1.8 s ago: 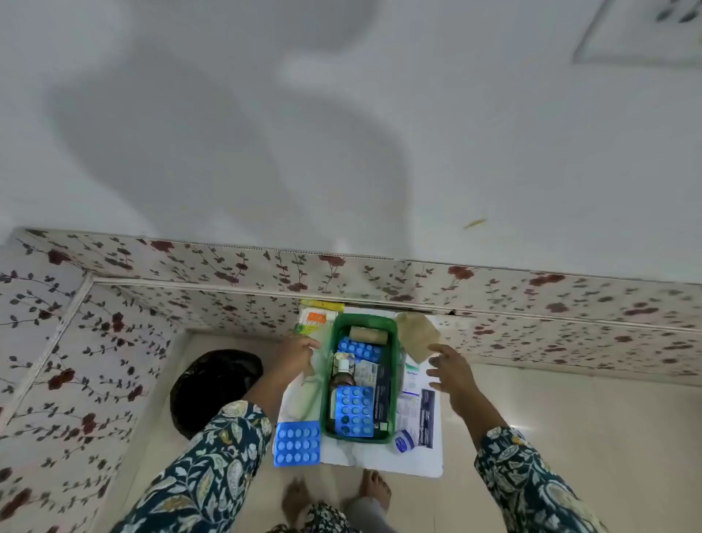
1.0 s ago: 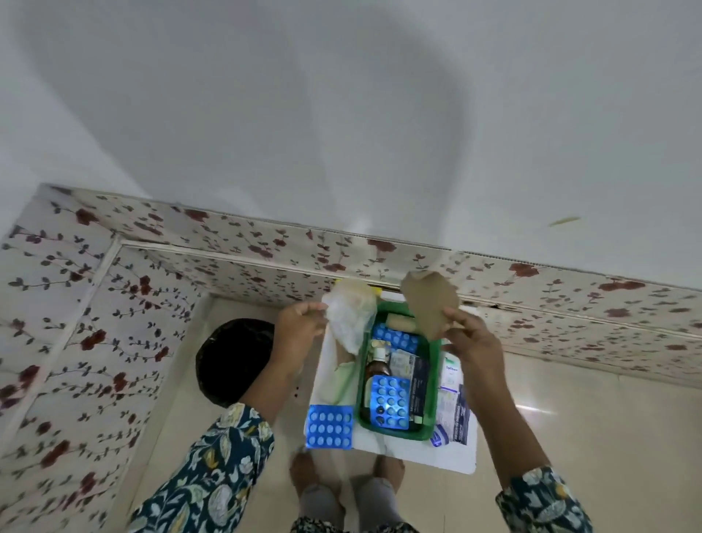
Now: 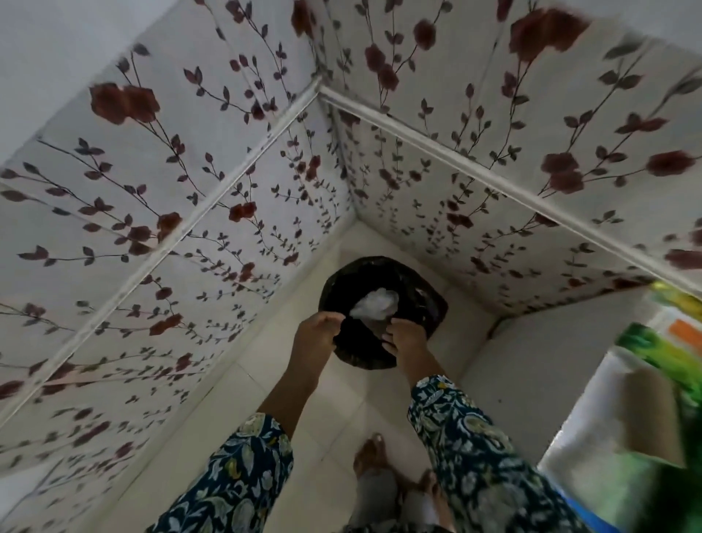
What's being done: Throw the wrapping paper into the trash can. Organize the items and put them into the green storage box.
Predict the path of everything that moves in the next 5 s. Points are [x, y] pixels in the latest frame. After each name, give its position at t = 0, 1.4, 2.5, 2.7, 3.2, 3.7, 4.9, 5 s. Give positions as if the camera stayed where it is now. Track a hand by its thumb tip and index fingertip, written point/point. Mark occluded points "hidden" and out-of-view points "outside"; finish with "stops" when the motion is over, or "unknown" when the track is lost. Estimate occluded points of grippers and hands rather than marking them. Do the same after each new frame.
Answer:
tan bandage roll: [652, 415] [652, 415] [680, 405] outside outside outside stops
white gauze roll: [614, 490] [614, 490] outside outside outside outside stops
blue blister pack: [581, 512] [581, 512] [581, 512] [581, 512] [581, 512] outside [602, 421] [610, 418]
small green-labelled bottle: hidden hidden hidden hidden hidden hidden [700, 347] outside
left hand: [337, 326]/[347, 320] [647, 470]/[595, 414] outside outside outside outside/[572, 489] [608, 406]/[611, 408] [618, 399]/[628, 408]
right hand: [387, 331]/[385, 325] outside/[701, 515] outside outside outside outside outside outside

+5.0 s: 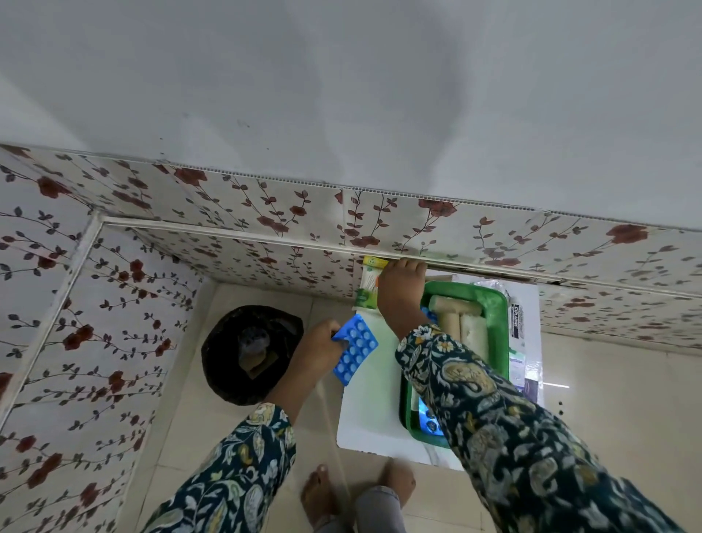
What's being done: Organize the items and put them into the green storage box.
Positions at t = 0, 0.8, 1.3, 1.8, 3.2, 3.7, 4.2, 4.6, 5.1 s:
blue blister pack: [353, 349] [427, 373] [445, 397] [437, 390] [438, 410] stops
small green-labelled bottle: [405, 286] [474, 330] [466, 408] [474, 403] stops
yellow-green cotton swab packet: [371, 282] [371, 282] [371, 282] [371, 282] [393, 296] [457, 332] [446, 359] [451, 357] [455, 362]
slim white ointment tube: [517, 322] [517, 322] [517, 322] [517, 322] [517, 322] [518, 316] [501, 326] [486, 324] [486, 324]
white and teal medicine carton: [517, 366] [517, 366] [517, 366] [517, 366] [517, 366] [517, 366] [517, 366] [517, 366] [524, 350]
left hand: [344, 339]/[343, 342] [425, 357]/[423, 345] [431, 382]/[428, 378] [425, 385]/[425, 383] [382, 314]/[388, 270] [447, 355]/[461, 296] [437, 380]/[465, 338] [452, 377]/[461, 336] [522, 321]/[524, 312]
right hand: [391, 286]/[401, 268] [522, 316]/[505, 305] [489, 385]/[476, 371] [506, 380]/[482, 362] [533, 334]/[531, 327] [533, 329]/[534, 317] [528, 339]/[522, 328] [536, 366]/[523, 348] [507, 352]/[525, 355]

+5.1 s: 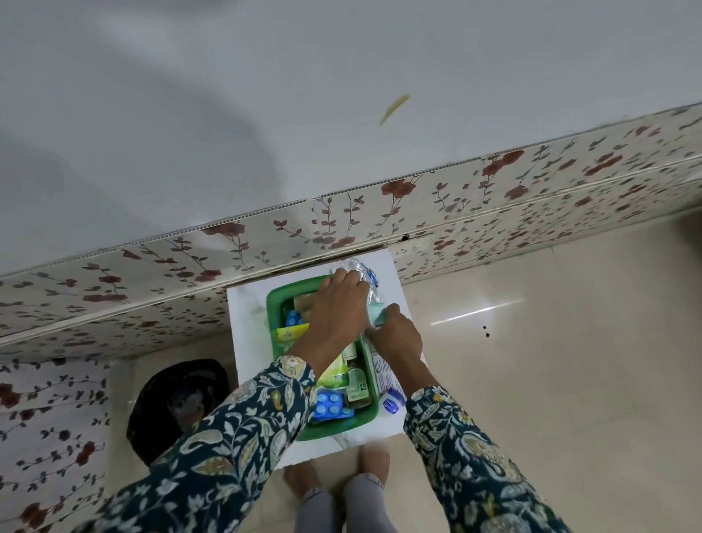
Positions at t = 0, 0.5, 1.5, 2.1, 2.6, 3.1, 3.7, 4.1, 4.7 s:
silver foil pill strips: [359, 274] [356, 275] [372, 251] [299, 307] [312, 318] [308, 327] [310, 310] [322, 306] [321, 302]
white and teal medicine carton: [377, 315] [427, 310] [423, 318] [343, 339] [350, 338] [356, 333] [357, 330] [352, 332] [345, 334]
left hand: [353, 296]/[359, 285] [378, 307]/[373, 272] [372, 280]/[373, 273] [283, 333]/[287, 337] [287, 318]/[291, 302] [269, 310]/[276, 293] [287, 314]/[287, 299] [293, 316]/[300, 283] [305, 336]/[312, 303]
right hand: [365, 324]/[386, 317] [416, 317]/[433, 305] [418, 314]/[434, 299] [348, 329]/[360, 315] [355, 332]/[366, 318] [363, 329]/[370, 313] [362, 328]/[371, 310] [353, 331]/[363, 314] [341, 336]/[352, 320]

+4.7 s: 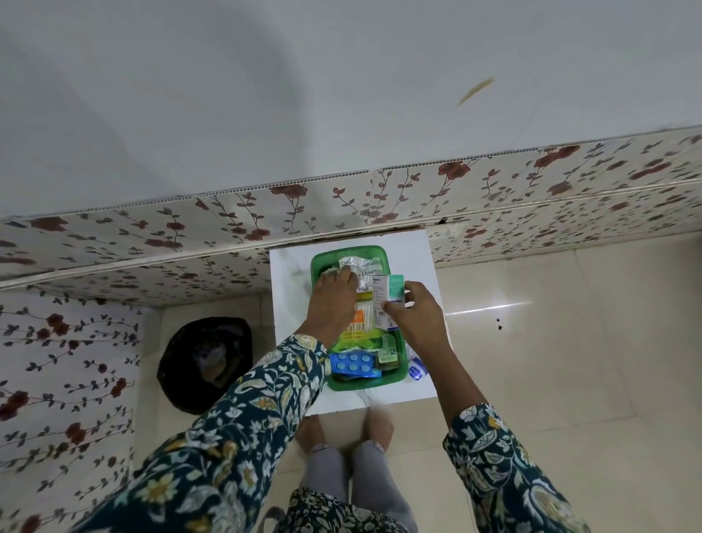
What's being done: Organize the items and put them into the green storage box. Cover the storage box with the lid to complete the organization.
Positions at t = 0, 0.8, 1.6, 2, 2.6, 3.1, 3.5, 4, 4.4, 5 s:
small green-labelled bottle: [387, 349] [387, 349] [387, 349] [387, 349] hidden hidden hidden hidden hidden [347, 347]
yellow-green cotton swab packet: [358, 321] [358, 321] [358, 321] [358, 321] [358, 321] [358, 321] [358, 321] [358, 321] [358, 321] [328, 328]
silver foil pill strips: [361, 271] [352, 277] [352, 277] [352, 277] [352, 277] [352, 277] [352, 277] [352, 277] [352, 277] [306, 284]
white and teal medicine carton: [388, 300] [356, 372] [356, 372] [356, 372] [356, 372] [356, 372] [356, 372] [356, 372] [356, 372] [318, 384]
white and navy sachet: [423, 346] [423, 346] [437, 345] [374, 304] [356, 327] [347, 324] [347, 324] [347, 324] [347, 324] [299, 337]
small blue balm jar: [417, 369] hidden [439, 369] [422, 337] [405, 353] [391, 366] [391, 366] [391, 366] [391, 366] [353, 374]
green storage box: [359, 318] [359, 318] [359, 318] [359, 318] [359, 318] [359, 318] [359, 318] [359, 318] [356, 318] [312, 327]
left hand: [345, 300]/[353, 271] [351, 320]/[362, 309] [431, 317]/[429, 312] [374, 271]/[379, 268] [346, 330]/[352, 288] [252, 327]/[257, 308] [173, 341]/[183, 326] [263, 324]/[271, 317] [325, 341]/[318, 334] [281, 353]/[277, 345]
right hand: [384, 302]/[393, 289] [400, 344]/[386, 332] [440, 373]/[441, 353] [416, 349]/[420, 326] [393, 374]/[393, 361] [314, 323]/[306, 316] [232, 337]/[221, 332] [311, 320]/[299, 313] [390, 315]/[377, 309] [403, 341]/[406, 344]

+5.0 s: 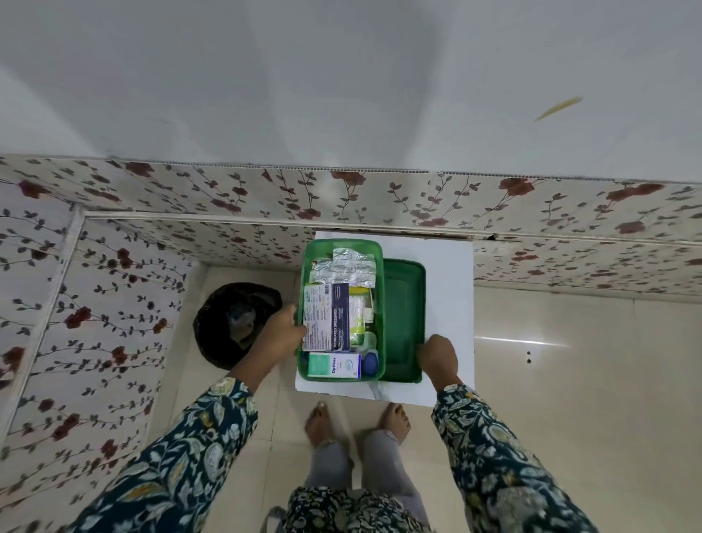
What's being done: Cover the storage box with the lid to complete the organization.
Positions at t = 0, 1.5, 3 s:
green storage box: [341, 311] [384, 363] [384, 363]
green lid with yellow label: [398, 321] [385, 297] [388, 285]
left hand: [307, 328]/[305, 320] [358, 335]/[356, 332] [367, 280]/[359, 242]
right hand: [425, 346]/[427, 350] [420, 342]/[425, 329] [414, 283]/[418, 251]

